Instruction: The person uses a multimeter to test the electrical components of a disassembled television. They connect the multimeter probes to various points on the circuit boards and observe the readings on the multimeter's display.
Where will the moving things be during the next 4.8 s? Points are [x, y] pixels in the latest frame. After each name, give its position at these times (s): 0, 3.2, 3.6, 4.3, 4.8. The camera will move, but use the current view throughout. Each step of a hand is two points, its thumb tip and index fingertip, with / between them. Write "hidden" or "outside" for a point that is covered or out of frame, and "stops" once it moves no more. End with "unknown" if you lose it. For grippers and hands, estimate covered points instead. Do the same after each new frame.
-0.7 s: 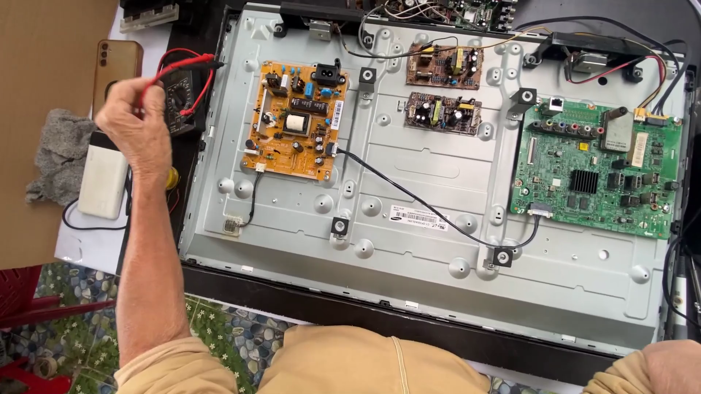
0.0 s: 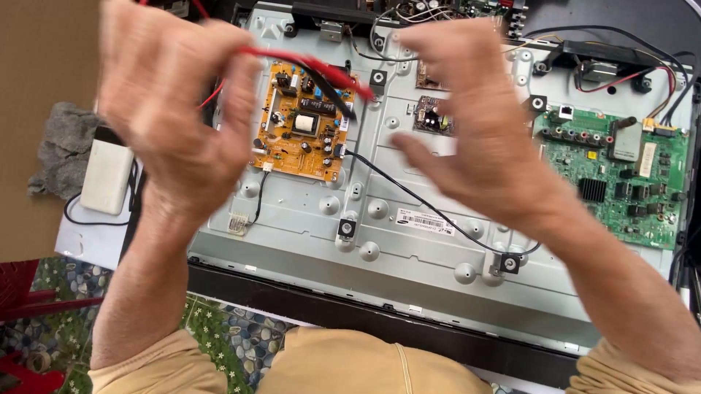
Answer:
red test probe with lead: [334, 74] hidden hidden hidden [653, 221]
black test probe with lead: [329, 90] outside outside hidden hidden
left hand: [219, 30]/[232, 32] [467, 199]/[449, 154] [466, 189]/[441, 162] [445, 244]/[435, 170] [456, 233]/[438, 156]

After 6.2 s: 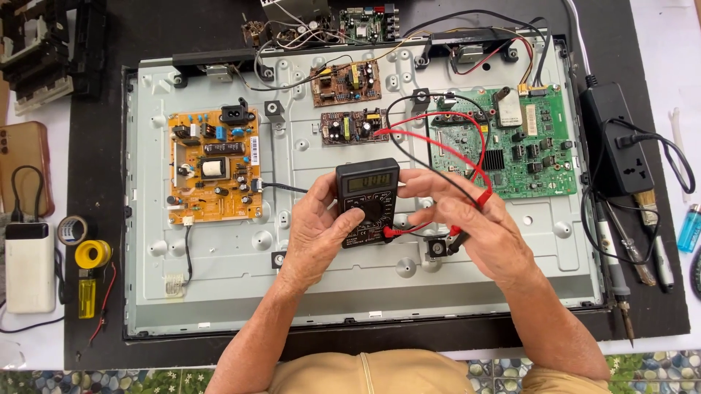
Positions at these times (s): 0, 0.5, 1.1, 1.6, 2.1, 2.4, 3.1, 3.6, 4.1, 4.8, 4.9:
black digital multimeter: [367, 204] [367, 206] [378, 218] [371, 219] [359, 218] [352, 218] stops
red test probe with lead: [472, 211] [504, 201] [417, 273] [401, 274] [378, 263] [369, 259] [370, 262] [368, 260] stops
black test probe with lead: [459, 240] [502, 213] hidden hidden [459, 249] [459, 251] [460, 256] stops
left hand: [366, 210]/[354, 168] [358, 215]/[345, 182] [359, 217]/[369, 180] [320, 217]/[382, 181] [303, 220]/[376, 191] [294, 217]/[380, 202] [306, 208]/[366, 192] [309, 212]/[365, 189] [308, 210]/[368, 192] [295, 206]/[377, 226] [295, 204]/[378, 222]
right hand: [440, 204]/[407, 183] [464, 180]/[446, 209] [386, 228]/[387, 230] [380, 229]/[386, 232] [373, 234]/[382, 238] [365, 232]/[377, 232] [372, 230]/[381, 241] [369, 235]/[383, 241] [363, 236]/[380, 241] [361, 230]/[378, 235] [361, 230]/[378, 237]

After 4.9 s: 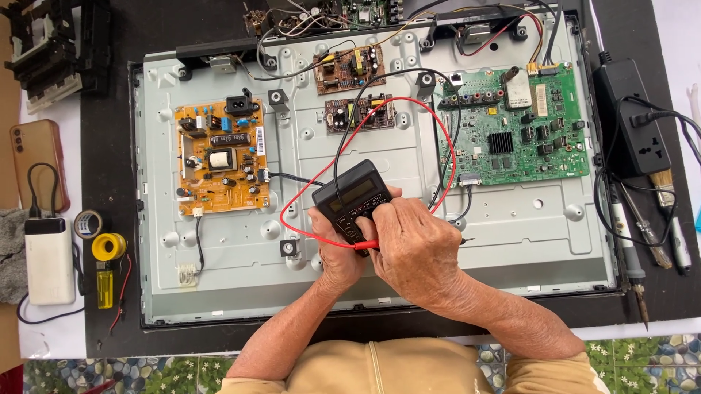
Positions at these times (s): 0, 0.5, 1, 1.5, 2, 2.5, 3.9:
left hand: [298, 192]/[382, 208] [325, 193]/[380, 180] [308, 221]/[373, 182] [308, 219]/[376, 184] [308, 214]/[376, 180] [312, 207]/[367, 176] [319, 203]/[368, 174]

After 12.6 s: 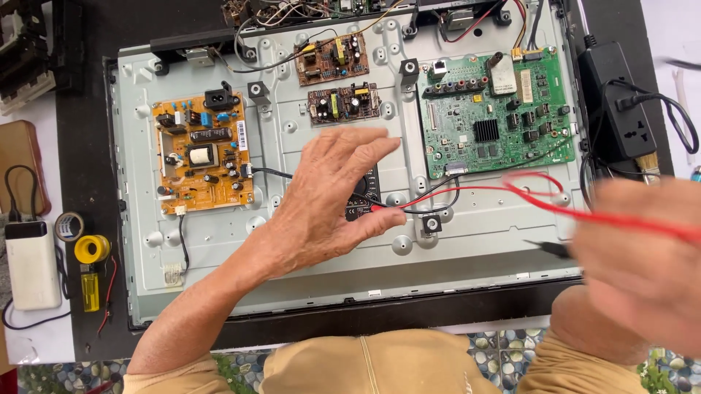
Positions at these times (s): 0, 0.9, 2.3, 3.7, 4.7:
red test probe with lead: hidden [331, 280] [441, 287] hidden outside
black test probe with lead: hidden [300, 266] [318, 258] [104, 152] [177, 60]
left hand: [407, 222]/[396, 141] [297, 254]/[317, 259] [316, 241]/[322, 231] [101, 158]/[87, 152] [180, 58]/[181, 50]

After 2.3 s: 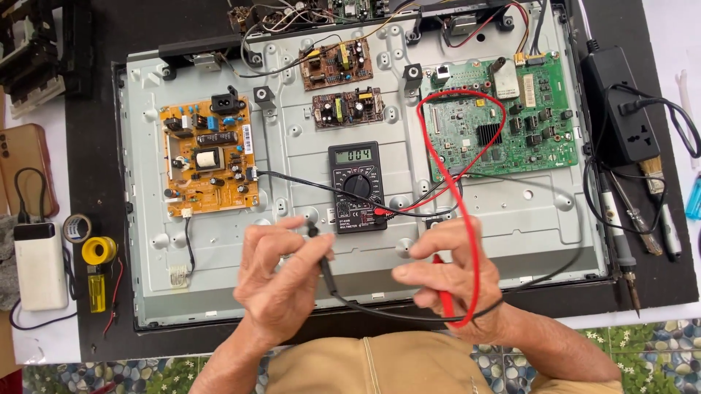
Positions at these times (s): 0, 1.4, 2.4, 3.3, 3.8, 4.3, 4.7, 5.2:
red test probe with lead: [444, 290] hidden outside [541, 18] [541, 18] [497, 30] [476, 32] [471, 32]
black test probe with lead: [322, 260] [115, 155] [186, 65] [195, 73] stops
left hand: [320, 243]/[327, 234] [112, 161]/[99, 155] [189, 63]/[190, 56] [201, 73]/[201, 67] stops
right hand: [421, 301]/[397, 278] outside outside [548, 7]/[542, 12] [547, 8]/[540, 9] [512, 19]/[503, 16] [476, 28]/[472, 25] [468, 30]/[467, 21]

